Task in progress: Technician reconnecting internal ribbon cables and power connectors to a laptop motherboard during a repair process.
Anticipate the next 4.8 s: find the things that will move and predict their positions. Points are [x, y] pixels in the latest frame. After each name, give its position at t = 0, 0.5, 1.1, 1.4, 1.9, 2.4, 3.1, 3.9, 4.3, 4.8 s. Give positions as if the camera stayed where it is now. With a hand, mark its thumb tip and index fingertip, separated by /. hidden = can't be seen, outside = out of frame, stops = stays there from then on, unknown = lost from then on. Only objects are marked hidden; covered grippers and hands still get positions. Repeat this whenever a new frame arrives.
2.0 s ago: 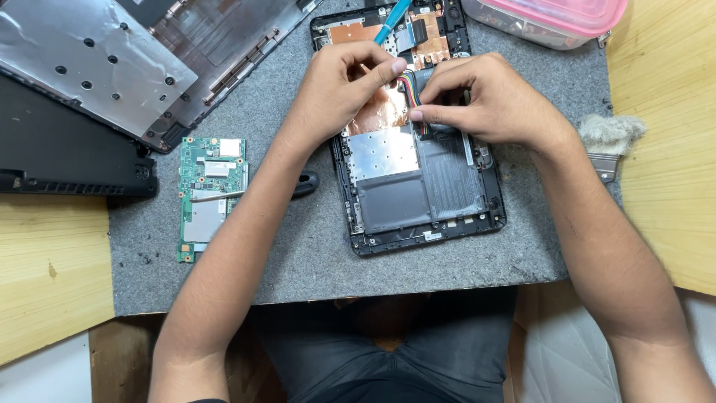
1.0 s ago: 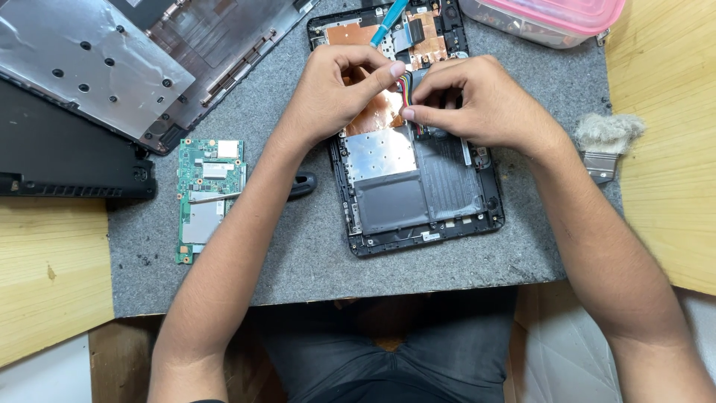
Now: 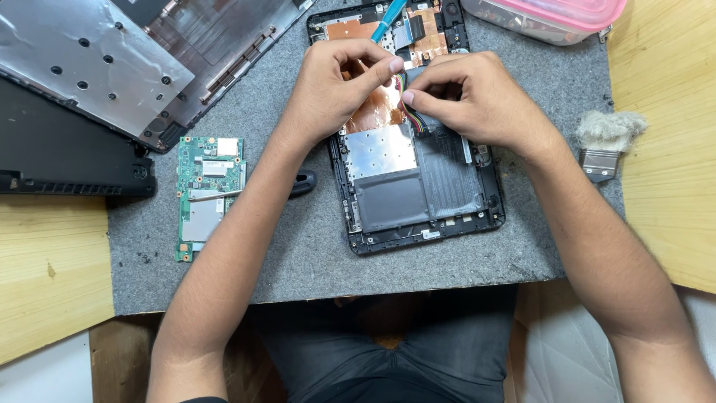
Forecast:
left hand: [401, 62]/[397, 76] [401, 59]/[391, 74] [402, 74]/[394, 91] [403, 67]/[396, 86] [397, 62]/[389, 80] [407, 81]/[382, 97] [412, 100]/[405, 100] [403, 73]/[402, 78] [390, 47]/[400, 69] [397, 68]/[403, 57]
right hand: [403, 97]/[405, 105] [405, 99]/[412, 112] [402, 117]/[404, 114] [403, 121]/[409, 120] [410, 120]/[412, 117] [408, 114]/[412, 113] [406, 118]/[407, 110] [407, 117]/[411, 112] stops

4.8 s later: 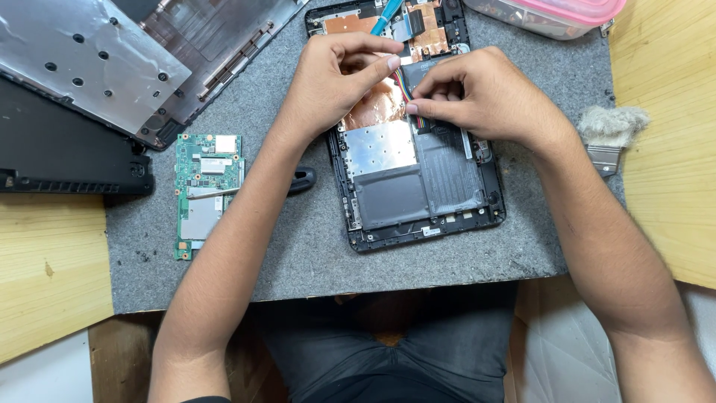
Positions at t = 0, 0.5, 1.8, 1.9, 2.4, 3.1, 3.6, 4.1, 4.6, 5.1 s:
left hand: [398, 62]/[403, 52] [399, 61]/[402, 70] [406, 55]/[406, 83] [407, 54]/[406, 83] [397, 58]/[404, 77] [397, 62]/[405, 68] [399, 65]/[399, 67] [400, 66]/[400, 75] [393, 66]/[399, 70] [392, 65]/[399, 68]

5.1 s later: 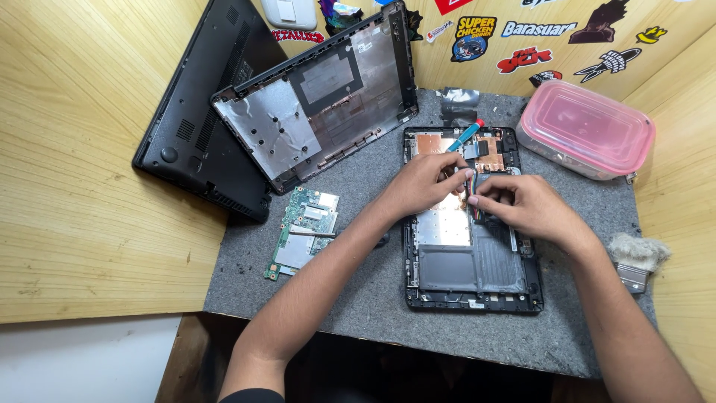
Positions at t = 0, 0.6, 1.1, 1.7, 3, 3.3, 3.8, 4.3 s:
multicolored battery cable: [471, 187] [472, 186] [473, 186] [472, 187] [472, 184] [471, 190] [474, 187] [486, 193]
left hand: [466, 173]/[469, 175] [466, 173]/[469, 176] [467, 175]/[469, 177] [469, 175]/[469, 178] [460, 276]/[452, 274] outside outside outside
right hand: [473, 202]/[471, 201] [473, 202]/[471, 200] [474, 202]/[471, 192] [475, 203]/[472, 195] [474, 202]/[473, 183] [472, 202]/[473, 196] [473, 201]/[477, 197] [479, 201]/[483, 198]

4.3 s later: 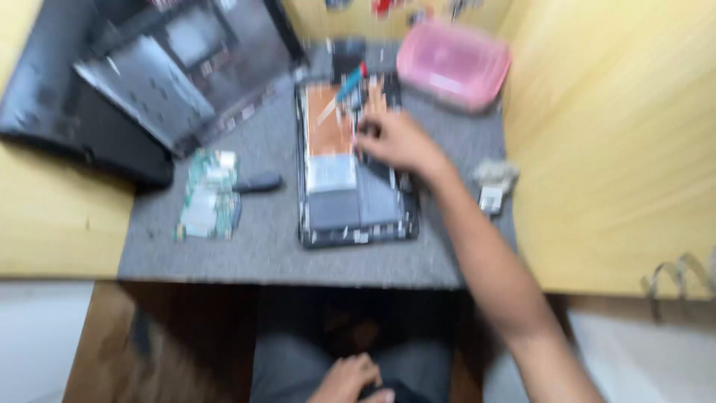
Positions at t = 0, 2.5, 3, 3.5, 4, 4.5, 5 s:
black-handled screwdriver: [251, 185] [251, 185] [251, 185] [251, 185] [251, 185] [245, 152] [259, 143]
right hand: [351, 138]/[356, 134] [351, 134]/[350, 127] [348, 138]/[349, 129] [348, 135]/[354, 136] [345, 133]/[348, 136] [355, 112]/[363, 125] [442, 218]/[443, 204]

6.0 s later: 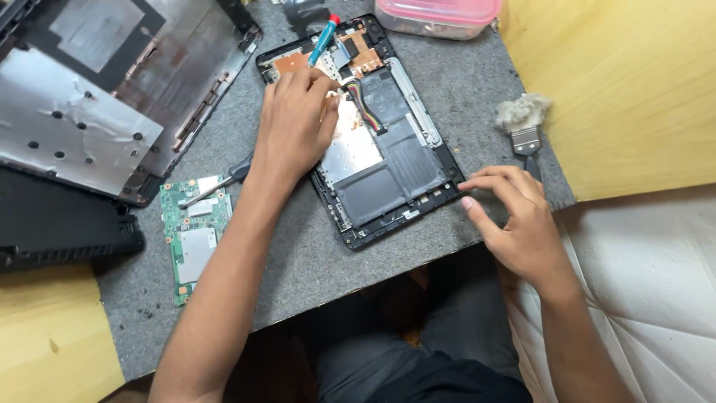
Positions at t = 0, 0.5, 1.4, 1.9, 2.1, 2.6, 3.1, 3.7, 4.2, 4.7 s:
left hand: [334, 103]/[332, 93] [356, 131]/[334, 104] [358, 128]/[338, 100] [355, 123]/[333, 96] [354, 123]/[331, 97] [361, 140]/[334, 102] [365, 171]/[334, 105] stops
right hand: [467, 202]/[463, 189] [433, 192]/[440, 165] [444, 203]/[440, 180] [434, 212]/[439, 203] [431, 211]/[442, 203] [430, 211]/[443, 161] [446, 193]/[454, 171] [426, 209]/[437, 161] [418, 219]/[444, 156] [419, 217]/[435, 168]

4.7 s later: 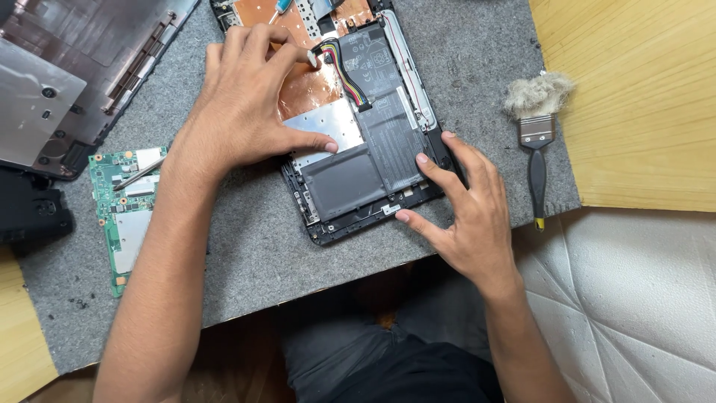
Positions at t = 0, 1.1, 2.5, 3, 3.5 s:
left hand: [338, 154]/[305, 67] [339, 157]/[306, 69] [336, 135]/[305, 76] [287, 75]/[297, 70] [292, 70]/[293, 70]
right hand: [398, 214]/[420, 160] [396, 209]/[429, 151] [354, 224]/[293, 150] [351, 220]/[326, 161] [354, 217]/[335, 158]

